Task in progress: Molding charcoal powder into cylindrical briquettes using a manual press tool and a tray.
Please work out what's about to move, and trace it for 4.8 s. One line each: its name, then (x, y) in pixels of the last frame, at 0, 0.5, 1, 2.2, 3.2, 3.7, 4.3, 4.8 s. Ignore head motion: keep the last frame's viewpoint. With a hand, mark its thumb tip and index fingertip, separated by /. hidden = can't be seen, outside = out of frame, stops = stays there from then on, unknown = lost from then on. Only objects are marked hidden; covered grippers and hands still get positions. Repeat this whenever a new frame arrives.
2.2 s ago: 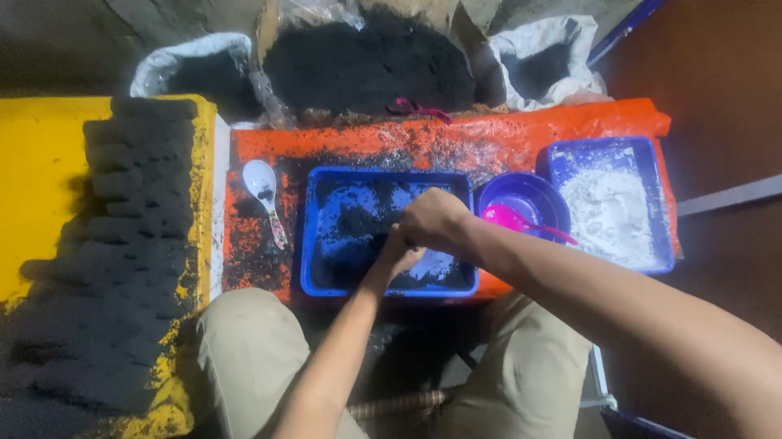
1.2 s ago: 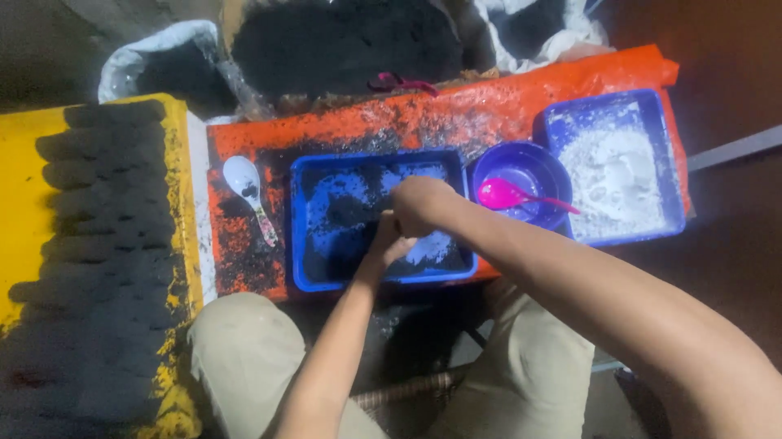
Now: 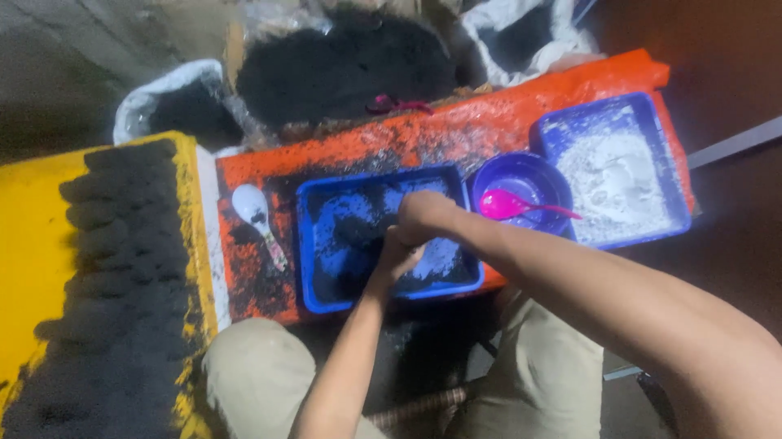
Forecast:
left hand: (424, 237)/(420, 244) (423, 252)/(420, 258) (398, 270)/(395, 273) (387, 276)/(387, 275) (382, 271)/(383, 267) (418, 250)/(421, 243) (409, 240)/(412, 240) (425, 252)/(425, 254)
right hand: (402, 232)/(406, 230) (405, 237)/(409, 237) (408, 231)/(411, 237) (407, 232)/(413, 230) (407, 234)/(419, 240) (403, 228)/(411, 236) (409, 246)/(419, 249) (407, 248)/(415, 250)

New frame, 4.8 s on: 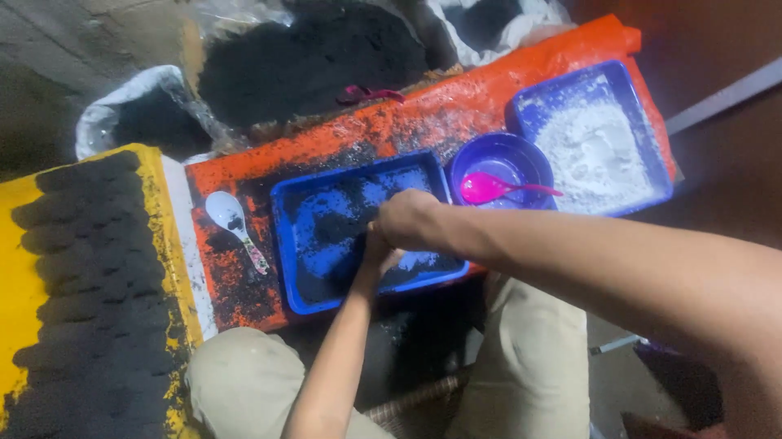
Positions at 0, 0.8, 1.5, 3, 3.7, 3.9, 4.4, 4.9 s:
metal tube mold: hidden (402, 215) (366, 211) (368, 222) (369, 224) (379, 227) (381, 222) (383, 220)
left hand: (409, 235)/(410, 237) (403, 221)/(407, 212) (375, 207)/(379, 211) (375, 212)/(380, 221) (380, 215)/(385, 226) (396, 219)/(400, 232) (397, 213)/(401, 227) (396, 211)/(401, 224)
right hand: (387, 233)/(396, 234) (446, 217)/(445, 221) (429, 214)/(426, 201) (425, 215)/(426, 210) (427, 221)/(428, 215) (423, 229)/(427, 224) stops

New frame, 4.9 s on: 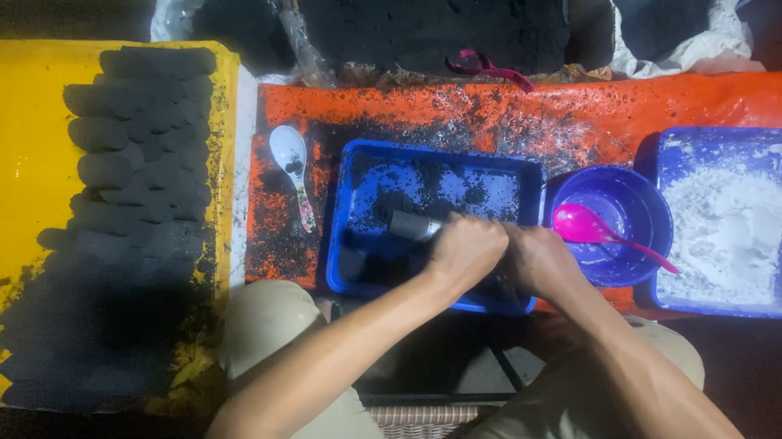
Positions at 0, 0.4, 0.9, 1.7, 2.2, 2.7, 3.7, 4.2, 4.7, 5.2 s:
metal tube mold: (462, 233) (465, 227) (486, 226) (496, 202) (493, 201) (489, 209) (485, 210) (481, 208) stops
cylindrical charcoal briquette: (409, 224) (411, 223) (428, 218) (436, 193) (440, 203) (436, 211) stops
left hand: (481, 229)/(482, 245) (490, 245)/(501, 210) (408, 176)/(394, 190) (419, 238)/(427, 180) (425, 236)/(442, 186) (416, 239)/(441, 191) (414, 237)/(440, 197) stops
right hand: (505, 261)/(512, 254) (508, 246)/(508, 242) (532, 243)/(523, 232) (551, 223)/(534, 188) (555, 211)/(539, 184) (552, 213)/(534, 184) (530, 217)/(525, 193) (522, 217)/(525, 190) (519, 233)/(512, 204) (523, 225)/(509, 200)

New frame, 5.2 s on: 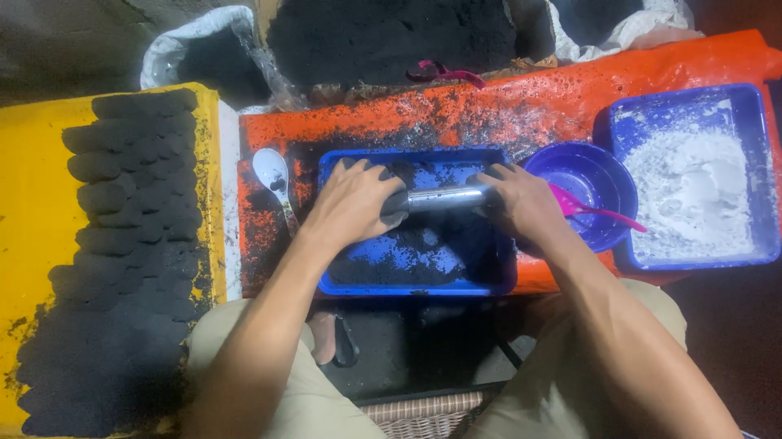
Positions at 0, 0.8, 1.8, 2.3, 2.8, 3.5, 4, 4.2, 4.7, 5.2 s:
metal tube mold: (445, 198) (445, 198) (443, 200) (444, 199) (444, 207) (449, 202) (447, 203) (444, 203) (445, 202) (425, 205)
cylindrical charcoal briquette: (395, 201) (394, 201) (393, 201) (390, 196) (418, 197) (420, 195) (418, 199) (413, 199) (412, 201) (288, 197)
left hand: (385, 221)/(398, 189) (385, 220)/(397, 191) (380, 218)/(395, 189) (377, 212)/(390, 182) (412, 215)/(420, 190) (429, 214)/(419, 180) (427, 209)/(401, 157) (424, 212)/(384, 162) (427, 213)/(379, 164) (325, 195)/(247, 173)
right hand: (488, 205)/(472, 184) (488, 207)/(473, 184) (482, 212)/(475, 187) (483, 214)/(474, 186) (466, 219)/(457, 200) stops

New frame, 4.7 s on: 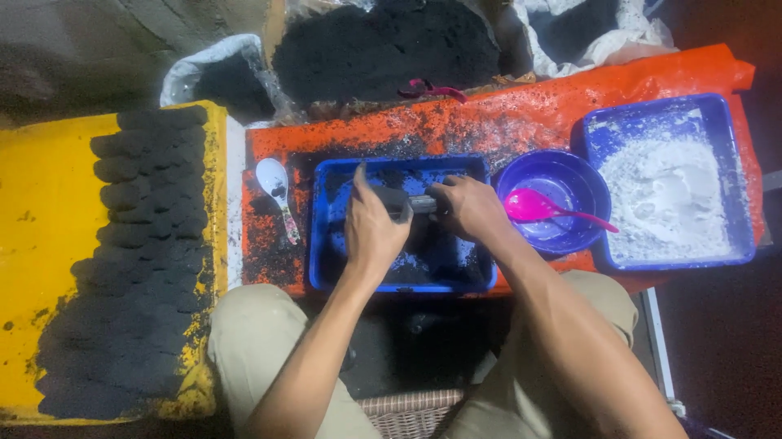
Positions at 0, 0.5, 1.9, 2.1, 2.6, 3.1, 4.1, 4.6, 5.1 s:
metal tube mold: (426, 204) (408, 207) (413, 215) stops
cylindrical charcoal briquette: (389, 199) (277, 192) (77, 200) (79, 198) (81, 208) (88, 206) (96, 226) (98, 227) hidden
left hand: (403, 210)/(359, 165) (309, 191)/(241, 171) (101, 200)/(57, 182) (102, 201)/(54, 181) (112, 214)/(65, 187) (115, 215)/(73, 190) (110, 211)/(91, 198) (109, 208)/(89, 207) unknown
right hand: (441, 218)/(435, 198) (443, 216)/(438, 198) (449, 217)/(450, 221) stops

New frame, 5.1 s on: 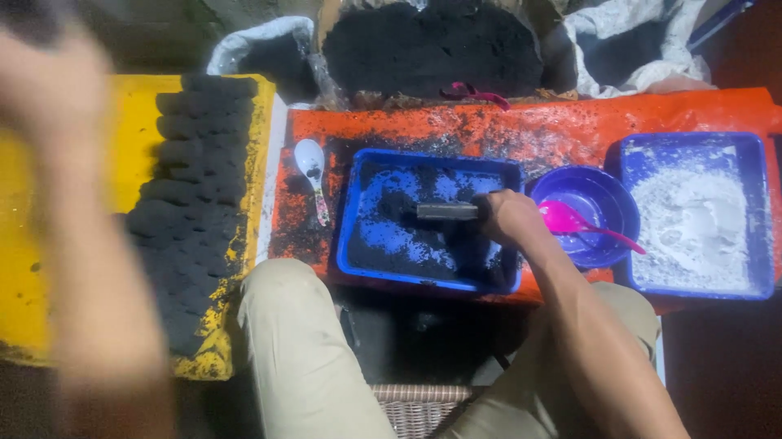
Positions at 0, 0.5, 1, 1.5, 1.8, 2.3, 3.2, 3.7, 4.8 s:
metal tube mold: (447, 211) (443, 210) (418, 213) (420, 201) (405, 203) (408, 203) (406, 187) (413, 187) (400, 157)
dark plunger rod: hidden (485, 210) (463, 215) (468, 212) (454, 203) (458, 210) (480, 195) (443, 211) (466, 186)
right hand: (484, 218)/(486, 221) (482, 229)/(483, 220) (477, 230)/(479, 218) (476, 224)/(481, 223) (475, 222)/(475, 205) (477, 229)/(477, 216) (491, 226)/(502, 199) (440, 234)/(441, 207) (479, 215)/(477, 209)

